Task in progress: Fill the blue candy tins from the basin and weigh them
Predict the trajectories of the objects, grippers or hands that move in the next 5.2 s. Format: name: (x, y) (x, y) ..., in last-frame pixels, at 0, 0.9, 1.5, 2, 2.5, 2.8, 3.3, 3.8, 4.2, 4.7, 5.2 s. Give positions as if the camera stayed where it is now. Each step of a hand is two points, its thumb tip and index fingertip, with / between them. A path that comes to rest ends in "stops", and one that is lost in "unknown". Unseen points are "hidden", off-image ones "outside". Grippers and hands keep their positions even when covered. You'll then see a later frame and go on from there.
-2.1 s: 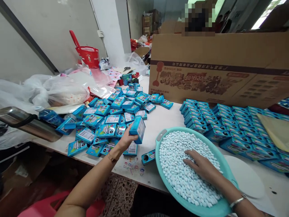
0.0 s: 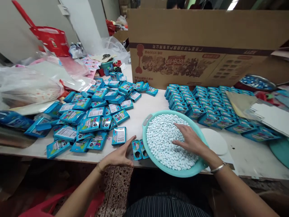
blue candy tin: (136, 149) (139, 165) (163, 139) (168, 137) (166, 133) (168, 132) (169, 131) (169, 132) (162, 137) (169, 139) (167, 133)
blue candy tin: (144, 149) (143, 156) (162, 130) (169, 130) (163, 126) (166, 124) (167, 123) (166, 124) (162, 129) (168, 131) (164, 126)
left hand: (135, 166)/(135, 137) (142, 172)/(145, 147) (154, 138)/(160, 128) (161, 137)/(168, 129) (167, 135)/(165, 120) (168, 136)/(167, 121) (170, 135)/(168, 121) (170, 136)/(167, 121) (164, 140)/(163, 124) (163, 140)/(166, 130) (169, 136)/(167, 122)
right hand: (171, 140)/(171, 125) (162, 146)/(158, 144) (166, 139)/(167, 124) (177, 119)/(174, 122) (182, 113)/(178, 113) (185, 112)/(181, 114) (190, 110)/(180, 114) (187, 111)/(177, 115) (183, 123)/(178, 121) (176, 121)/(172, 122) (185, 114)/(180, 116)

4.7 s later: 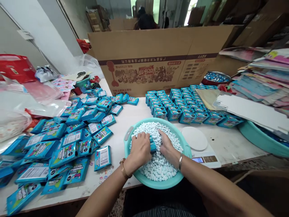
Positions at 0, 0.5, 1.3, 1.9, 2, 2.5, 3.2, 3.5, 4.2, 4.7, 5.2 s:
blue candy tin: (153, 148) (148, 143) (148, 140) (149, 140) (151, 144) (146, 145) (142, 155) (148, 150) (151, 146) (150, 145) (152, 144)
blue candy tin: (151, 140) (145, 136) (145, 132) (147, 132) (149, 135) (147, 136) (146, 143) (148, 141) (149, 137) (149, 135) (150, 134)
handful of white candies: hidden hidden hidden hidden hidden hidden hidden (167, 136) (162, 130) (167, 129) (164, 127)
left hand: (147, 151)/(148, 139) (151, 146)/(145, 132) (154, 146)/(147, 129) (155, 146)/(147, 130) (155, 146)/(148, 130) (152, 152)/(144, 132) (149, 164)/(143, 136) (151, 157)/(144, 136) (156, 153)/(148, 134) (157, 151)/(147, 131) (158, 150)/(147, 130)
right hand: (156, 127)/(154, 130) (158, 122)/(155, 124) (156, 118)/(152, 122) (155, 119)/(149, 123) (155, 119)/(149, 124) (164, 122)/(158, 124) (155, 146)/(155, 145) (162, 126)/(163, 128) (163, 119)/(163, 121) (166, 119)/(166, 122) (164, 119)/(164, 121)

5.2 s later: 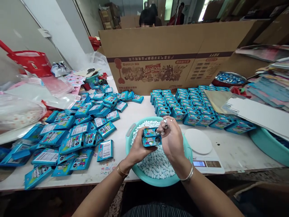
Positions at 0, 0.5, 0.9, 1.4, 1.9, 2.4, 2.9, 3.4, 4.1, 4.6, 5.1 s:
blue candy tin: (152, 142) (148, 141) (148, 138) (198, 131) (205, 138) (205, 139) (186, 124) (157, 130) (164, 133) (167, 134) (167, 134)
blue candy tin: (151, 132) (148, 132) (151, 129) (197, 124) (202, 132) (206, 134) (205, 135) (205, 135) (205, 135) (205, 135) (214, 131)
handful of white candies: (165, 126) (174, 123) (183, 133) (234, 141) (254, 155) (245, 153) (252, 150) (249, 139) hidden hidden hidden
left hand: (157, 148)/(149, 128) (154, 149)/(146, 127) (156, 147)/(148, 125) (204, 140)/(192, 119) (203, 146)/(200, 127) (203, 144)/(205, 125) (188, 128)/(180, 115) (160, 133)/(151, 125) (166, 136)/(162, 128) (201, 142)/(201, 120) (205, 132)/(208, 129)
right hand: (166, 118)/(166, 120) (172, 117)/(175, 120) (181, 130)/(183, 131) (233, 136)/(236, 139) (253, 150)/(256, 153) (243, 149)/(248, 152) (254, 147)/(260, 148) (248, 134)/(252, 135) (216, 130)/(216, 125) (238, 131)/(230, 130) (238, 125)/(231, 125)

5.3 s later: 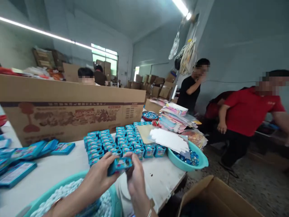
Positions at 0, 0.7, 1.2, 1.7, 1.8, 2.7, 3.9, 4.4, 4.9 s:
blue candy tin: (84, 200) (84, 200) (84, 200) (84, 200) (84, 200) (84, 200) (133, 174) (134, 172) (134, 172)
blue candy tin: (121, 165) (64, 213) (71, 212) (86, 205) (86, 204) (72, 153) (79, 148) stops
handful of white candies: hidden (88, 204) (102, 178) hidden hidden hidden hidden hidden hidden
left hand: (117, 171)/(121, 164) outside outside/(76, 204) outside/(92, 196) (82, 216)/(90, 194) (76, 149)/(73, 147) (131, 171)/(133, 160) unknown
right hand: (132, 155)/(128, 158) (87, 186)/(89, 189) (100, 169)/(102, 165) (97, 171)/(96, 167) (105, 166)/(107, 161) (143, 173)/(145, 171) unknown

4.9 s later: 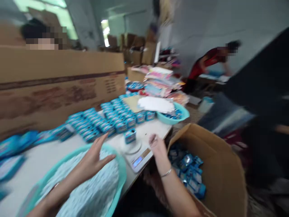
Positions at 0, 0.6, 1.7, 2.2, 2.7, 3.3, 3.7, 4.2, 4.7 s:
handful of white candies: hidden (155, 135) hidden hidden (129, 129) (133, 123) (136, 120) (140, 120) (135, 123)
left hand: (110, 156)/(107, 136) (96, 169)/(88, 150) unknown

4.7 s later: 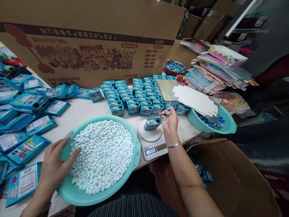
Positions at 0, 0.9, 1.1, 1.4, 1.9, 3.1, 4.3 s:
blue candy tin: (153, 124) (153, 124) (153, 124) (153, 124) (154, 122) (91, 94) (97, 99)
handful of white candies: (166, 113) (179, 113) (177, 113) (177, 114) (168, 113) hidden hidden
left hand: (79, 148)/(72, 138) (79, 147)/(73, 138) (78, 147)/(71, 136) (94, 134)/(86, 119) (152, 127)/(154, 114) (88, 99)/(88, 93) (92, 96)/(90, 94)
right hand: (171, 105)/(169, 110) (181, 106)/(181, 111) (179, 106)/(179, 112) (179, 108)/(179, 112) (172, 105)/(171, 112) (161, 113)/(162, 118) (155, 120)/(156, 125)

